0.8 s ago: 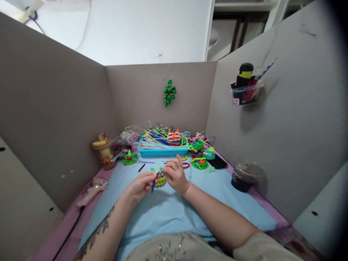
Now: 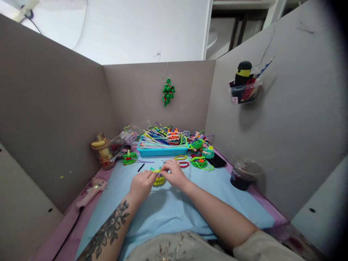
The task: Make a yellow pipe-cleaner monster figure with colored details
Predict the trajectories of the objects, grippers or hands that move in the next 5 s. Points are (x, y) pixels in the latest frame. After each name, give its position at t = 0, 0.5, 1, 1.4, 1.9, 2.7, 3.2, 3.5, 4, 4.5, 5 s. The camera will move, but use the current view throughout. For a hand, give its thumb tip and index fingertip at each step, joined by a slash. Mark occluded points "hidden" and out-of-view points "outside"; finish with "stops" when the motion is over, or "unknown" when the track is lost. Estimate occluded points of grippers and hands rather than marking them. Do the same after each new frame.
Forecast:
blue and white twisted pipe cleaner: (158, 172) (156, 179) (159, 174) (146, 161) (149, 163) (159, 161) (160, 162) (158, 162) (161, 160) (161, 160) (157, 161)
left hand: (157, 178)/(159, 180) (159, 177)/(157, 182) (158, 179)/(158, 184) (153, 169)/(150, 172) (154, 170)/(152, 173) (158, 174)/(159, 175) (158, 177)/(160, 179) (160, 177)/(160, 181) (162, 176)/(162, 181) (162, 176)/(162, 180) (159, 175)/(159, 173)
right hand: (161, 171)/(162, 174) (160, 173)/(158, 174) (161, 173)/(161, 176) (165, 166)/(167, 152) (158, 181)/(153, 179) (159, 172)/(159, 174) (161, 170)/(161, 173) (160, 170)/(161, 173) (160, 168)/(165, 167) (160, 169)/(166, 168) (162, 169)/(161, 166)

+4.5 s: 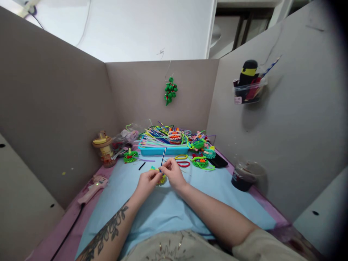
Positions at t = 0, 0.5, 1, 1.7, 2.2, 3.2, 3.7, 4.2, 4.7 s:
blue and white twisted pipe cleaner: (163, 159) (158, 159) (159, 171) (140, 158) (137, 120) (189, 115) (189, 121) (164, 149) (158, 154)
left hand: (163, 174)/(163, 179) (160, 173)/(160, 172) (161, 175)/(160, 178) (142, 164)/(142, 164) (143, 126)/(143, 128) (229, 217)/(220, 204) (233, 254)/(223, 215) (158, 158)/(159, 159) (157, 165)/(158, 165)
right hand: (161, 168)/(167, 167) (163, 168)/(162, 164) (163, 168)/(157, 168) (150, 125)/(153, 123) (146, 122)/(141, 124) (184, 119)/(184, 119) (185, 122)/(185, 123) (162, 153)/(163, 154) (164, 160)/(161, 155)

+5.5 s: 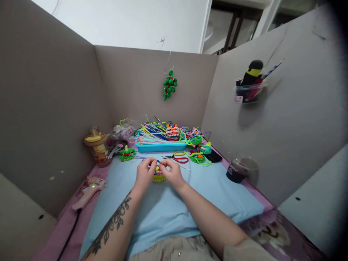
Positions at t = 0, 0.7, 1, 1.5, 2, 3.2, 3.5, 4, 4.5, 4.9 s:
left hand: (157, 161)/(158, 164) (160, 163)/(162, 164) (162, 168)/(163, 172) (160, 163)/(159, 167) (158, 166)/(159, 170) (163, 165)/(162, 168) (158, 165)/(159, 169) (160, 166)/(160, 170) (163, 169)/(162, 172) (160, 165)/(157, 170)

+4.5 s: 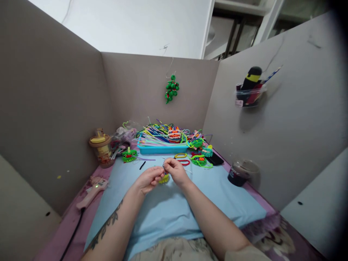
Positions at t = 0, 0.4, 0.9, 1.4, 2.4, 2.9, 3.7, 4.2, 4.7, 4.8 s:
left hand: (166, 170)/(164, 173) (162, 167)/(160, 171) (159, 168)/(159, 173) (161, 168)/(164, 164) (165, 168)/(161, 173) (165, 166)/(164, 165) (165, 169)/(164, 172) (161, 168)/(162, 166) (162, 166)/(160, 171) (162, 165)/(160, 170)

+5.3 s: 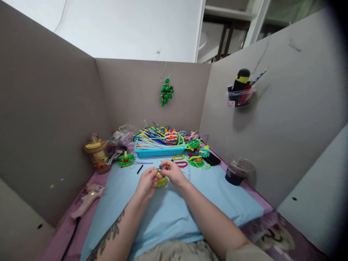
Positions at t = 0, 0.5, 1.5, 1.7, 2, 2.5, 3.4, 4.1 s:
right hand: (159, 171)/(161, 166) (162, 168)/(161, 167) (160, 167)/(161, 172) (159, 170)/(161, 174) (160, 170)/(162, 172) (161, 166)/(164, 170) (161, 168)/(160, 165) (161, 164)/(163, 167)

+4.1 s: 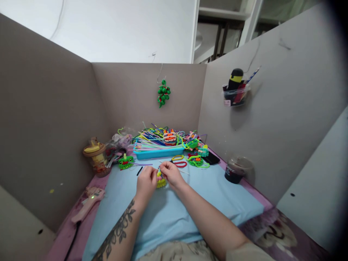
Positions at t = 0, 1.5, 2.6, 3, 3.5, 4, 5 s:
left hand: (156, 171)/(157, 176) (159, 170)/(159, 172) (160, 170)/(159, 173) (157, 170)/(157, 173) (160, 174)/(157, 178) (163, 172)/(161, 174) (160, 172)/(159, 177)

